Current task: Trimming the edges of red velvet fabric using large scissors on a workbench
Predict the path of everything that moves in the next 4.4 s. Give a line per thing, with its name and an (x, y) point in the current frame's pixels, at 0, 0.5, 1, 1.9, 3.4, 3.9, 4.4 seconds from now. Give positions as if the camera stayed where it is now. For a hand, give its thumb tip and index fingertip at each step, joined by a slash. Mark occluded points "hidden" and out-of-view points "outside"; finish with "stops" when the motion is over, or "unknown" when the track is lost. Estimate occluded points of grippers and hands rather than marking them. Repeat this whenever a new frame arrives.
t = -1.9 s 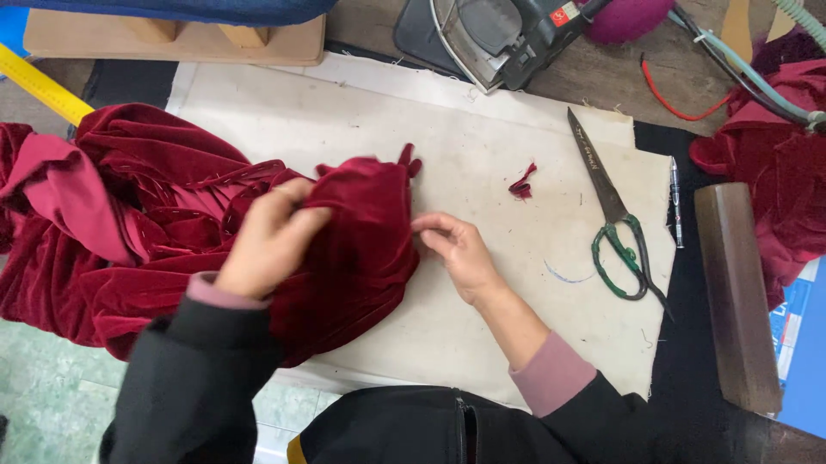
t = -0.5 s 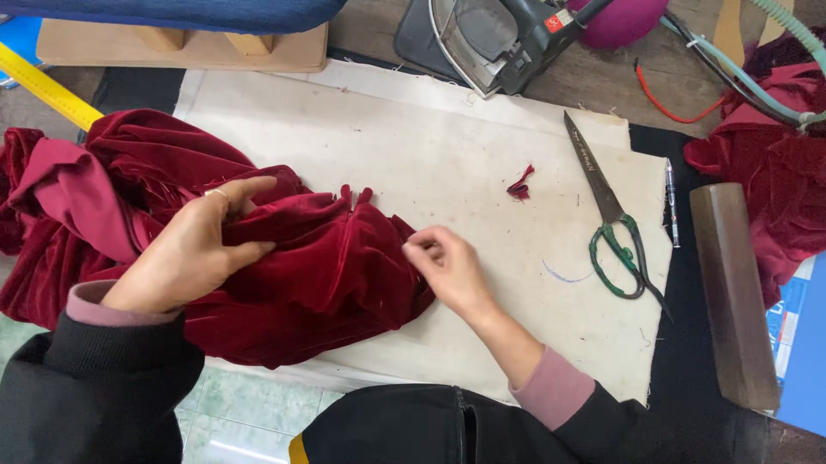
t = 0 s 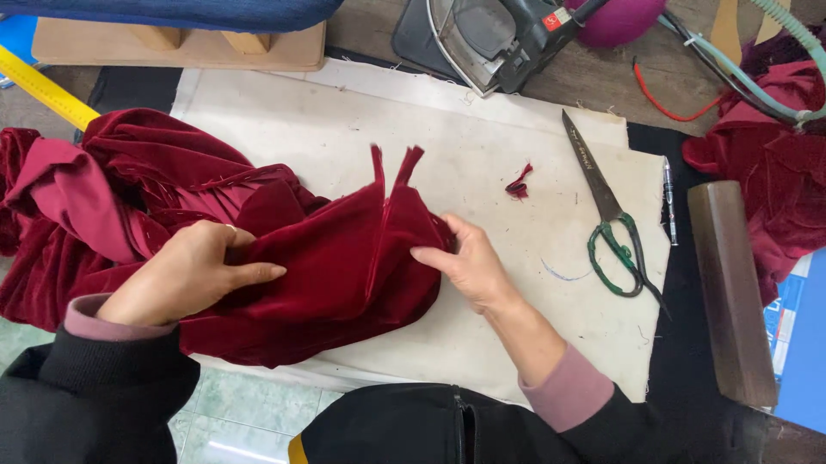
red velvet garment: (271, 258) (223, 239) (315, 225) (314, 218) (325, 212) (331, 205) (328, 202)
left hand: (283, 270)/(259, 281) (179, 171)/(176, 152) (290, 97)/(300, 71) (320, 283)/(346, 216) (405, 262)/(434, 220) (446, 226)/(457, 213) (454, 200)/(457, 191)
right hand: (412, 252)/(411, 230) (361, 330)/(366, 300) (437, 302)/(450, 278) (486, 259)/(492, 249) (507, 249)/(518, 251) (477, 198)/(474, 189) (466, 198)/(472, 192)

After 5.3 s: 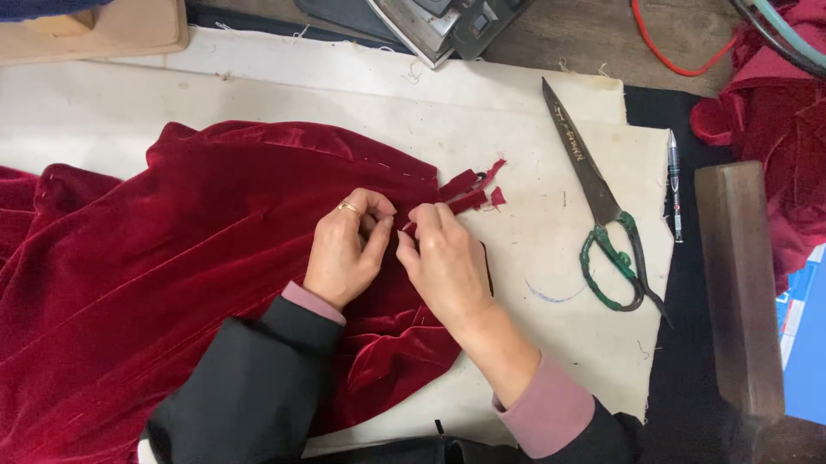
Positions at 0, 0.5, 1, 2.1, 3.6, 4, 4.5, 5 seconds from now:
red velvet garment: (232, 271) (233, 273) (233, 267) (234, 259) (233, 290) (234, 284) (231, 271) (228, 269)
large green-handled scissors: (604, 210) (604, 210) (604, 210) (604, 210) (565, 279) (576, 348) (518, 306) (506, 287)
left hand: (387, 223)/(391, 210) (398, 221)/(398, 215) (401, 222)/(397, 220) (422, 177)/(411, 170) (451, 281)/(445, 262) (446, 284)/(441, 269) (438, 283)/(440, 259) (435, 281)/(446, 267)
right hand: (404, 233)/(415, 218) (420, 226)/(422, 227) (432, 220)/(436, 227) (515, 261)/(508, 257) (564, 327)/(561, 307) (594, 370)/(560, 375) (515, 322)/(502, 335) (489, 298)/(490, 303)

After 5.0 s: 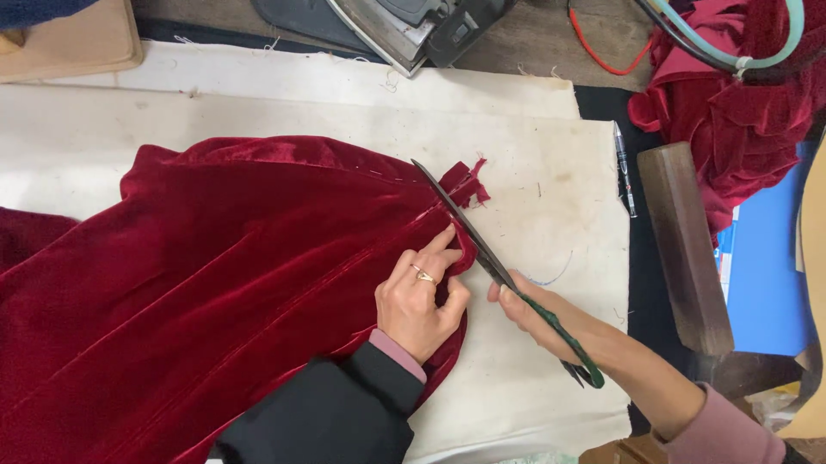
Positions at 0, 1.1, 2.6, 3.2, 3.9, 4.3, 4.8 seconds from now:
red velvet garment: (232, 296) (226, 292) (235, 294) (233, 297) (234, 294) (233, 295) (212, 247)
large green-handled scissors: (503, 276) (498, 273) (491, 277) (484, 272) (486, 272) (485, 272) (490, 278)
left hand: (450, 278)/(460, 262) (447, 274)/(455, 261) (442, 276)/(448, 255) (440, 276)/(446, 264) (441, 276)/(449, 263) (443, 276)/(450, 265) (408, 195)/(386, 144)
right hand: (499, 287)/(490, 294) (492, 290)/(492, 299) (495, 288)/(492, 315) (479, 289)/(493, 309) (481, 281)/(470, 304) (479, 283)/(461, 290) (487, 293)/(499, 318)

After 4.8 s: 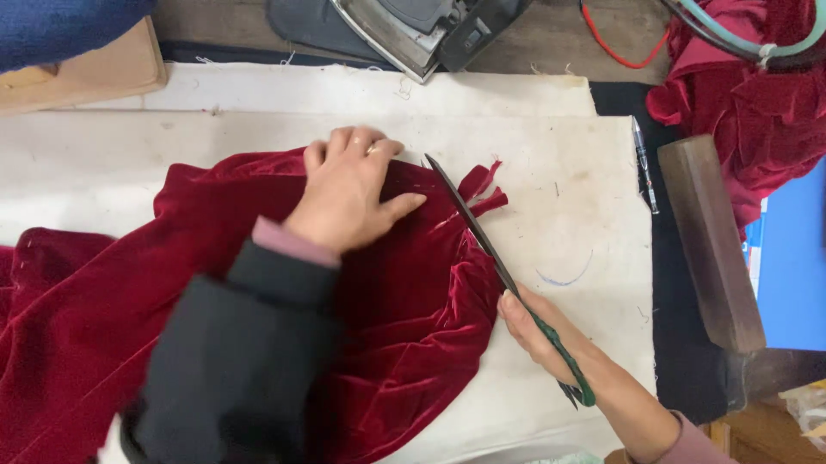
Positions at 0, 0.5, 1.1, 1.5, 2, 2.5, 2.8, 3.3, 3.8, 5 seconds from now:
red velvet garment: (232, 258) (263, 313) (265, 308) (264, 307) (265, 311) (263, 311) (260, 311) (257, 305) (257, 305) (255, 270)
large green-handled scissors: (506, 280) (512, 285) (510, 283) (508, 280) (505, 278) (505, 279) (502, 278) (497, 273) (497, 273) (578, 221)
left hand: (421, 200)/(397, 150) (446, 198)/(427, 214) (453, 222)/(456, 216) (453, 221)/(451, 217) (453, 215)/(452, 211) (451, 215)/(450, 214) (449, 214)/(449, 211) (446, 212)/(446, 209) (441, 200)/(442, 200) (432, 200)/(415, 170)
right hand: (503, 295)/(516, 320) (511, 303)/(510, 326) (510, 302)/(508, 322) (513, 300)/(510, 323) (515, 295)/(503, 320) (507, 296)/(506, 321) (505, 298)/(507, 319) (505, 293)/(494, 316) (501, 291)/(498, 313) (555, 241)/(588, 224)

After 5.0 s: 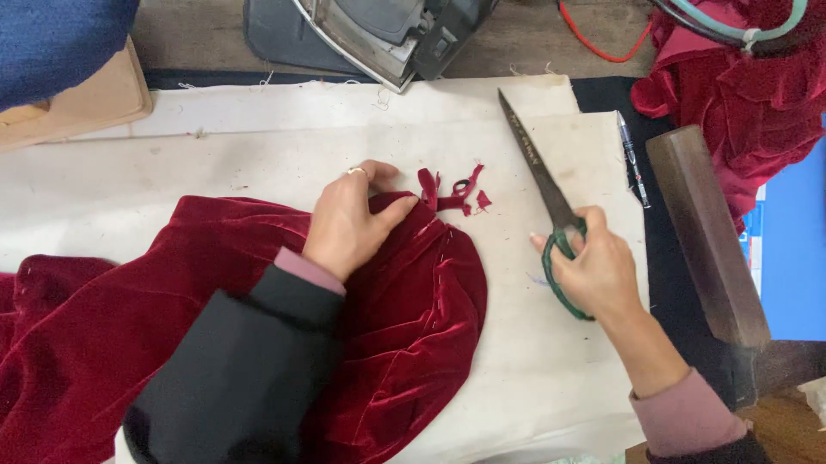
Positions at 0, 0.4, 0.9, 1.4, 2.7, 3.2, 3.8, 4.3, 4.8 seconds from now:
red velvet garment: (239, 284) (248, 332) (287, 357) (286, 343) (264, 296) (261, 304) (273, 318) (279, 314) (275, 311)
large green-handled scissors: (563, 219) (574, 195) (574, 195) (574, 195) (574, 195) (574, 195) (575, 196) (592, 200) (571, 265)
red velvet scrap strips: (465, 187) (470, 189) (473, 152) stops
left hand: (411, 205)/(394, 177) (360, 293)/(360, 257) (317, 254)/(297, 217) (319, 177)/(319, 152) (426, 247)/(420, 187) (425, 248)/(418, 187) (505, 304)/(468, 265) (469, 281)/(468, 256) (467, 273)/(464, 270)
right hand: (540, 240)/(574, 221) (492, 214)/(465, 177) (491, 226)/(476, 214) (448, 302)/(438, 283) (457, 283)/(454, 263) (476, 275)/(477, 261) (583, 245)/(590, 190) (598, 228)/(596, 199) (576, 288)/(590, 289)

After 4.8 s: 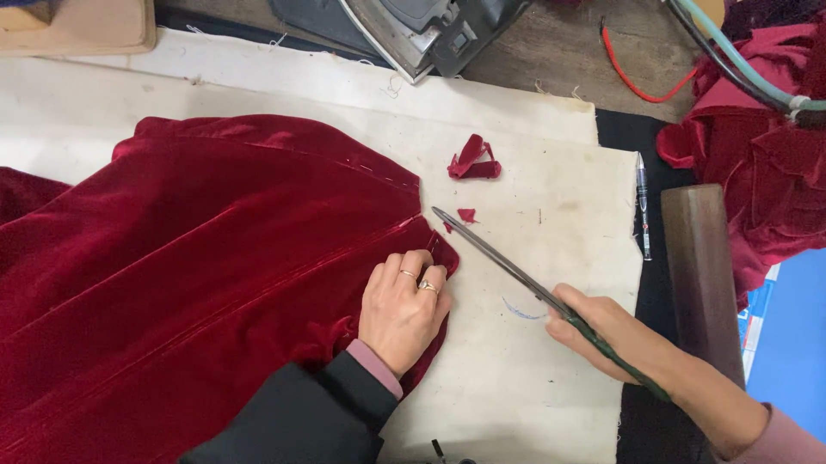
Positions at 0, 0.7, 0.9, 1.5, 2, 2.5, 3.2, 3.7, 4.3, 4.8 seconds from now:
red velvet garment: (226, 277) (228, 276) (227, 277) (226, 274) (229, 274) (233, 271) (208, 285) (210, 259) (220, 255) (223, 250)
large green-handled scissors: (549, 299) (552, 312) (548, 310) (543, 310) (542, 315) (543, 319) (587, 238) (592, 205) stops
left hand: (437, 283)/(434, 279) (427, 272)/(428, 278) (427, 271)/(428, 277) (429, 274)/(429, 284) (434, 275)/(432, 281) (433, 274)/(432, 283) (408, 268)/(411, 260) (387, 221)/(401, 197) (387, 213)/(402, 191) (393, 214)/(415, 179)
right hand: (549, 324)/(563, 329) (558, 337)/(567, 348) (550, 334)/(560, 348) (548, 335)/(560, 348) (543, 337)/(560, 351) (541, 339)/(562, 348) (553, 258)/(593, 241) (493, 254)/(493, 225) (422, 276)/(426, 253) (424, 275)/(426, 250)

